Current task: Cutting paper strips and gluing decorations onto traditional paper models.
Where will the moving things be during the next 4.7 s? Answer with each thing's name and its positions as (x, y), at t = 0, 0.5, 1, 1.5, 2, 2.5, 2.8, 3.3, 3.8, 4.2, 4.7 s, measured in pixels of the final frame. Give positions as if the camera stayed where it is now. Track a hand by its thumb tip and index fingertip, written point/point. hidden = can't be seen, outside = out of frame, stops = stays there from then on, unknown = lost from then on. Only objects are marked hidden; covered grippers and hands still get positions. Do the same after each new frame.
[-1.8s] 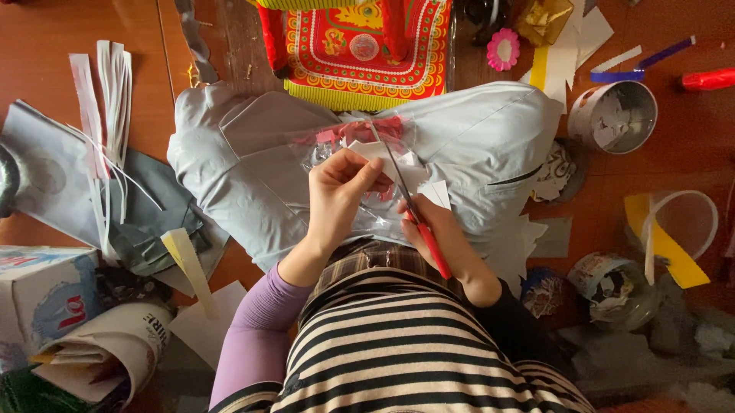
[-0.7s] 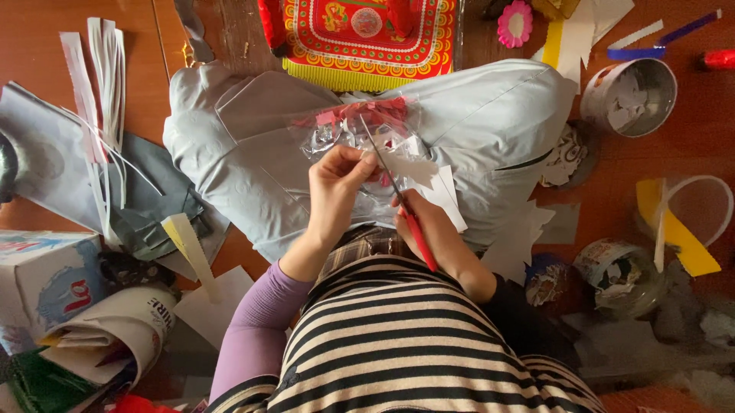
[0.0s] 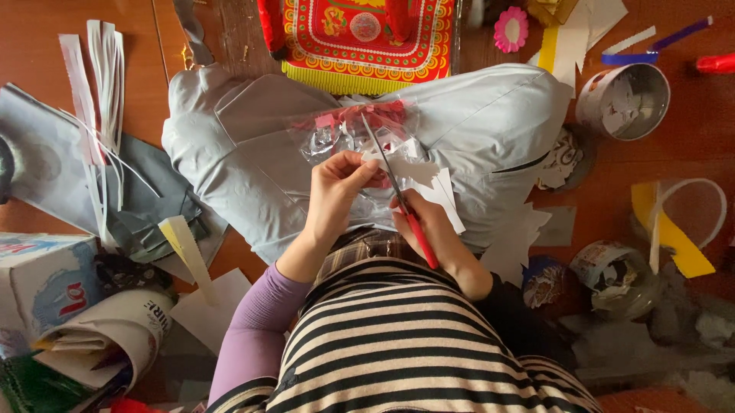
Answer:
red-handled scissors: (403, 200) (406, 209) (427, 229) (443, 212) (412, 169) (704, 169) (657, 154) (580, 136) (501, 163) (460, 137) (443, 137)
jagged white paper cutout: (408, 171) (399, 177) (384, 162) (411, 181) (559, 158) (664, 141) hidden hidden hidden hidden hidden
folded white paper strip: (446, 201) (446, 201) (446, 201) (446, 201) (446, 201) (446, 201) (446, 201) (437, 189) (431, 195) (411, 146) (400, 160)
left hand: (371, 162)/(373, 164) (369, 163)/(371, 168) (355, 162)/(355, 164) (385, 191)/(383, 183) (383, 197)/(382, 180) (382, 200)/(385, 192) (417, 207)/(418, 200) (460, 236)/(464, 231) (421, 206)/(425, 181) (392, 167)/(404, 139) (394, 159)/(394, 158)
right hand: (395, 216)/(396, 208) (395, 220)/(397, 215) (422, 243)/(424, 232) (421, 204)/(429, 172) (401, 189)/(410, 164) (725, 154)/outside (658, 133)/(681, 129) (553, 131)/(572, 126) (475, 175)/(478, 150) (422, 162)/(439, 139) (408, 165)/(428, 138)

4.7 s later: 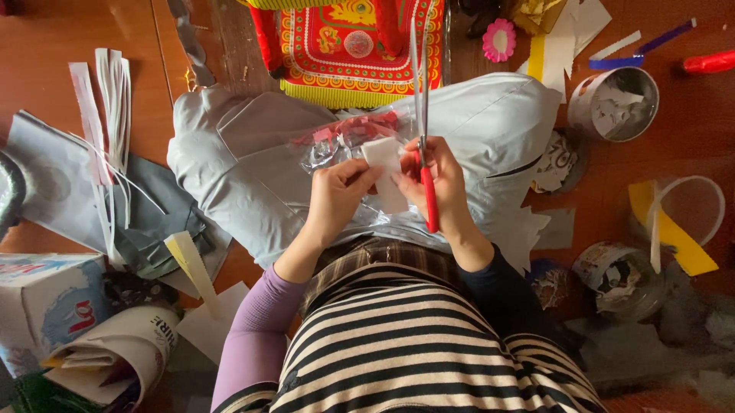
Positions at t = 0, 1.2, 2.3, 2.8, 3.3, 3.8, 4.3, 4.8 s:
red-handled scissors: (424, 149) (452, 125) (416, 165) (430, 147) (429, 143) (391, 183) (379, 178) (377, 172)
folded white paper strip: (386, 172) (402, 181) (356, 108) (365, 116) (363, 119) (312, 102) (327, 110) (331, 109)
left hand: (379, 172)/(380, 171) (385, 191)/(385, 180) (348, 137)/(358, 136) (368, 149)/(376, 149) (371, 152)/(376, 150) (335, 130)/(338, 135) (344, 138)/(345, 143) (348, 139)/(349, 145)
right hand: (393, 177)/(410, 150) (417, 141)/(433, 124) (384, 188)/(396, 168) (393, 164)/(410, 145) (394, 158)/(411, 137) (376, 198)/(375, 189) (364, 195)/(368, 187) (366, 196)/(368, 188)

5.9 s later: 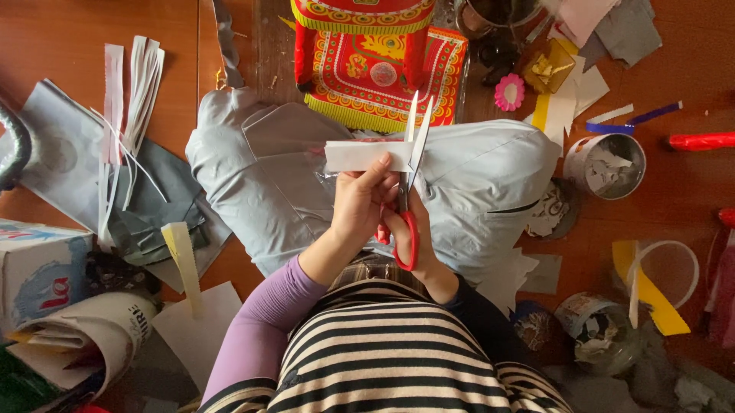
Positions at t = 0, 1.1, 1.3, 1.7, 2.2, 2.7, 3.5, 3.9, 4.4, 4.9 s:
red-handled scissors: (405, 193) (396, 196) (394, 197) (390, 204) (389, 204) (389, 205) (393, 207) (394, 208) (390, 211) (389, 212)
folded white paper strip: (367, 156) (356, 138) (357, 135) (367, 131) (379, 136) (377, 139) (384, 155) (382, 155) (375, 161) (373, 162)
left hand: (384, 157)/(384, 159) (372, 154)/(373, 150) (371, 154)/(371, 152) (367, 151)/(364, 140) (368, 155)/(362, 134) (364, 155)/(361, 141) (374, 164)/(376, 165) (369, 149)/(373, 145) (362, 144)/(365, 143) (362, 148)/(362, 145)
right hand: (386, 212)/(386, 195) (376, 215)/(378, 207) (376, 217)/(378, 209) (375, 226)/(377, 218) (376, 224)/(375, 219) (378, 224)/(379, 221) (375, 218)/(375, 210) (379, 220)/(377, 211) (377, 225)/(374, 217) (375, 224)/(371, 215)

